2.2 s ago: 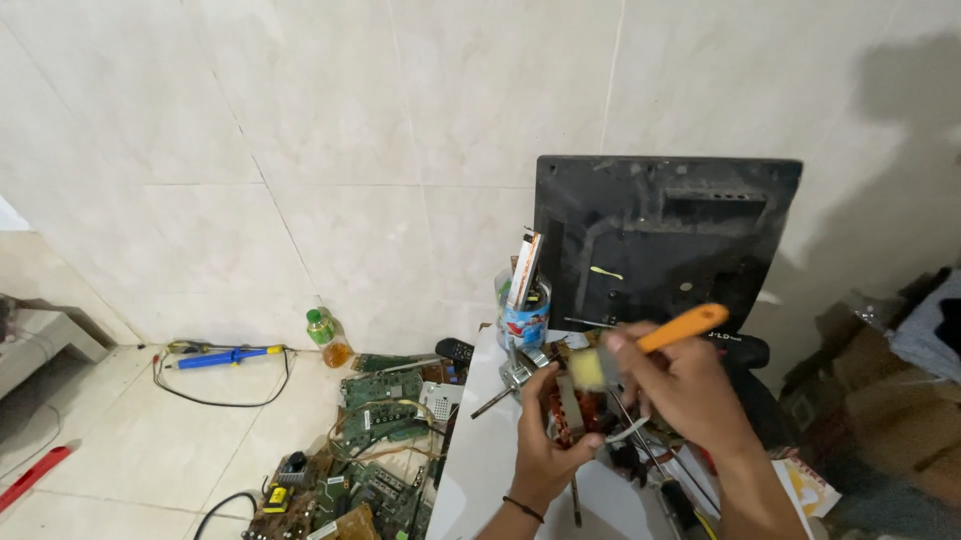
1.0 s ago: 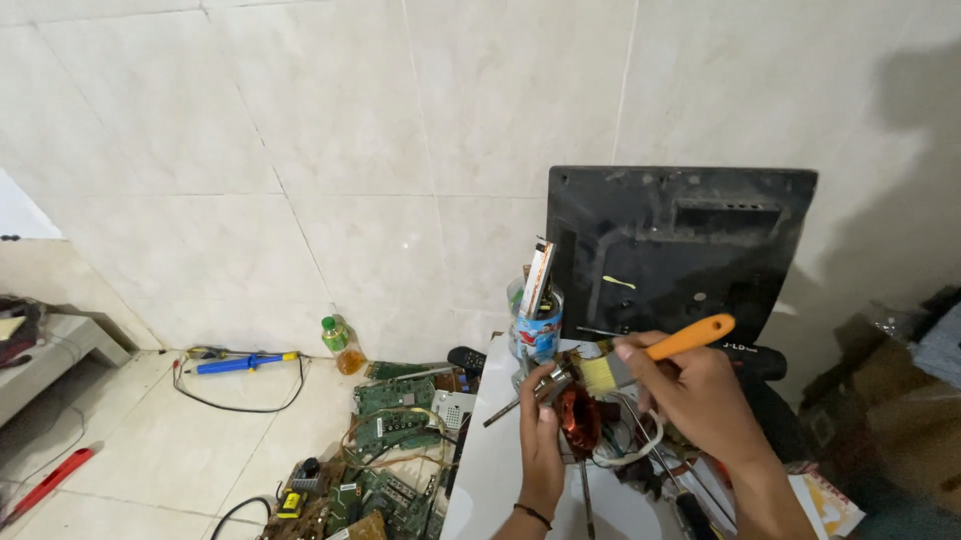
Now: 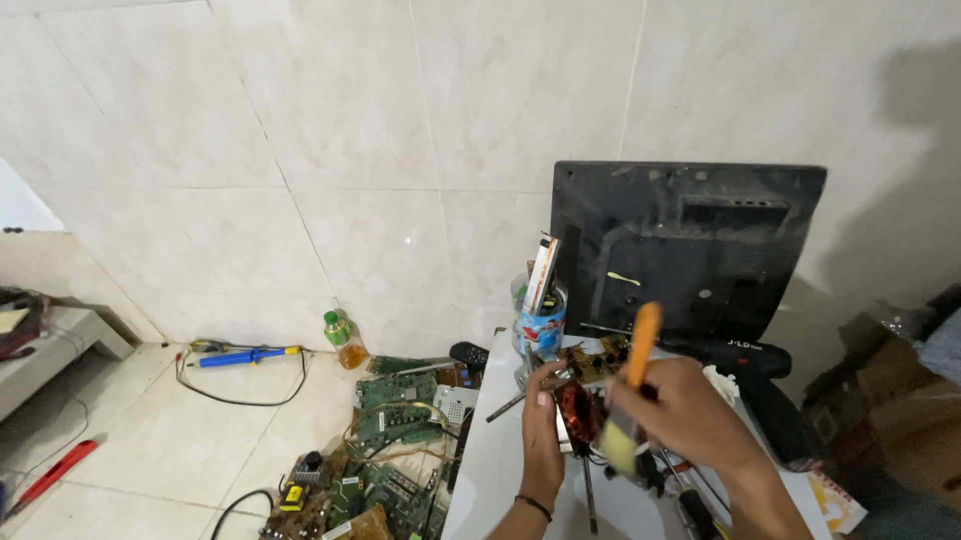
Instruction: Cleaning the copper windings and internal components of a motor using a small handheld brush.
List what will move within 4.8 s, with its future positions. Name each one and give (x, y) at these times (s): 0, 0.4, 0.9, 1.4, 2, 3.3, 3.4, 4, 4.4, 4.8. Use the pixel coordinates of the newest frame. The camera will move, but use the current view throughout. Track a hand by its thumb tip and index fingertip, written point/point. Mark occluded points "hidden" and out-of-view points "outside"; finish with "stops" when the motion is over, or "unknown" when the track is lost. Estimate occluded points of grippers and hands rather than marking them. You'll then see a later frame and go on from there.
orange-handled paintbrush: (632, 384) (627, 365) (698, 372) (681, 448) (693, 432) (698, 424) (702, 424) (711, 425) (693, 435) (714, 443)
motor stator with copper windings: (575, 414) (573, 414) (569, 413) (566, 412) (582, 420) (586, 422) (589, 425) (602, 431) stops
left hand: (542, 389)/(564, 362) (537, 389)/(566, 366) (531, 389)/(569, 370) (528, 389)/(564, 371) (552, 397)/(579, 376) (558, 400)/(583, 375) (564, 403)/(585, 376) (579, 409)/(596, 382) (579, 411)/(597, 382) (580, 410)/(601, 392)
right hand: (609, 382)/(604, 388) (600, 383)/(599, 387) (676, 366)/(654, 366) (663, 440)/(651, 431) (673, 427)/(661, 428) (677, 415)/(662, 402) (679, 414)/(666, 392) (675, 422)/(666, 433) (667, 427)/(651, 425) (675, 432)/(663, 407)

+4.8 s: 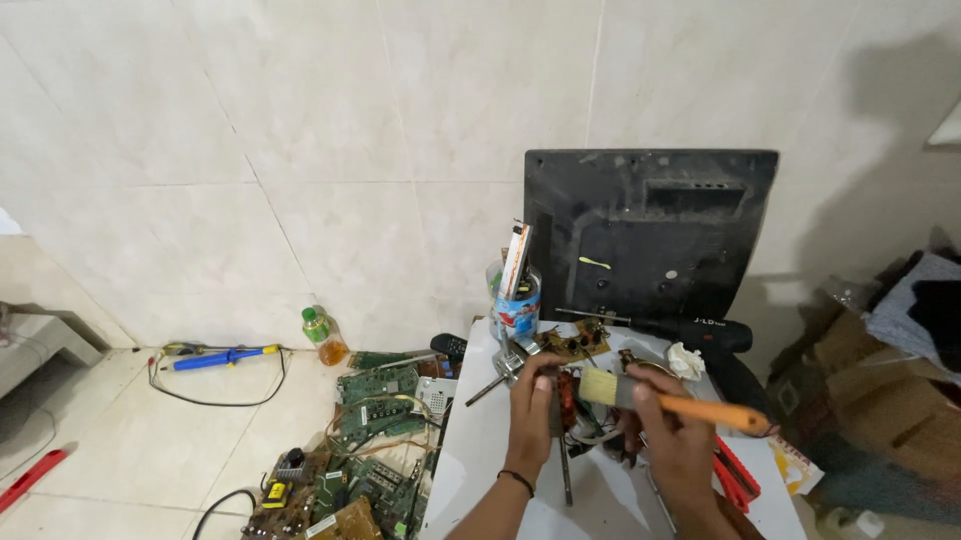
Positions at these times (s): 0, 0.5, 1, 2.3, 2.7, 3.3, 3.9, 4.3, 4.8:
orange-handled paintbrush: (670, 403) (648, 435) (651, 432) (657, 390) (664, 388) (678, 410) (679, 407) (678, 404) (662, 409)
motor stator with copper windings: (565, 401) (558, 397) (556, 397) (587, 396) (581, 398) (564, 383) (556, 384) (561, 396) (558, 398)
left hand: (547, 380)/(567, 363) (534, 372)/(556, 363) (533, 373)/(556, 363) (558, 375)/(578, 366) (560, 380)/(581, 383) (543, 371)/(555, 393) (533, 370)/(545, 394) (539, 374)/(556, 390) (536, 371)/(553, 395)
right hand: (634, 396)/(625, 375) (601, 430)/(602, 406) (605, 425)/(602, 405) (618, 413)/(625, 386) (635, 390)/(622, 369) (643, 395)/(623, 391) (649, 386)/(625, 382) (645, 389)/(626, 386) (632, 406)/(618, 413)

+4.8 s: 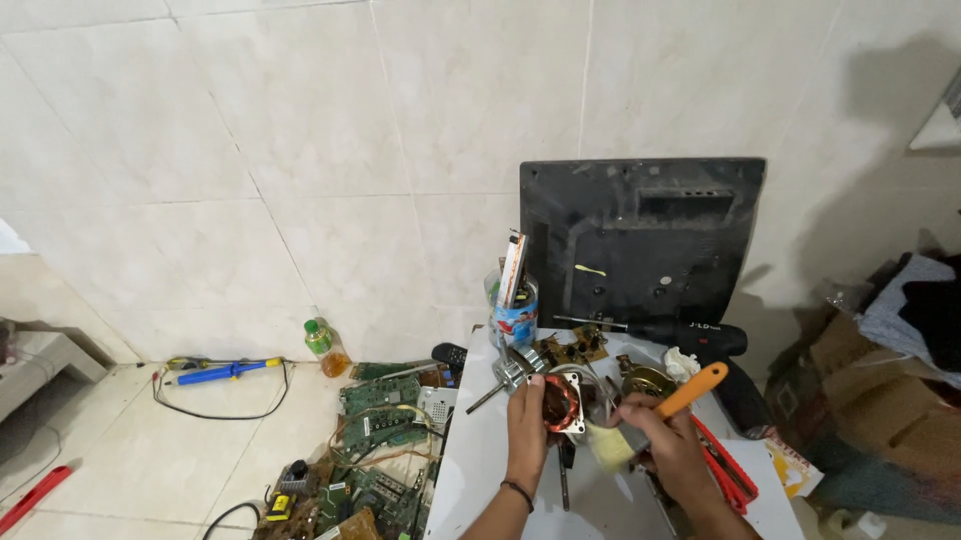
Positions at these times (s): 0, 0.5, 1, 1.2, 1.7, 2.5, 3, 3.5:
orange-handled paintbrush: (659, 413) (652, 417) (684, 410) (650, 404) (638, 416) (646, 414) (646, 422) (639, 413)
motor stator with copper windings: (557, 403) (560, 406) (565, 405) (567, 401) (578, 407) (568, 393) (557, 390) (547, 393)
left hand: (534, 376)/(552, 401) (538, 379)/(552, 403) (540, 379)/(558, 392) (539, 381)/(556, 384) (549, 383)/(567, 372) (570, 392)/(560, 352) (546, 383)/(551, 355) (549, 383)/(543, 354)
right hand: (630, 410)/(616, 417) (624, 413)/(608, 422) (665, 381)/(635, 372) (620, 399)/(606, 384) (589, 423)/(603, 388) (620, 409)/(602, 385) (627, 406)/(600, 407) (626, 391)/(596, 400)

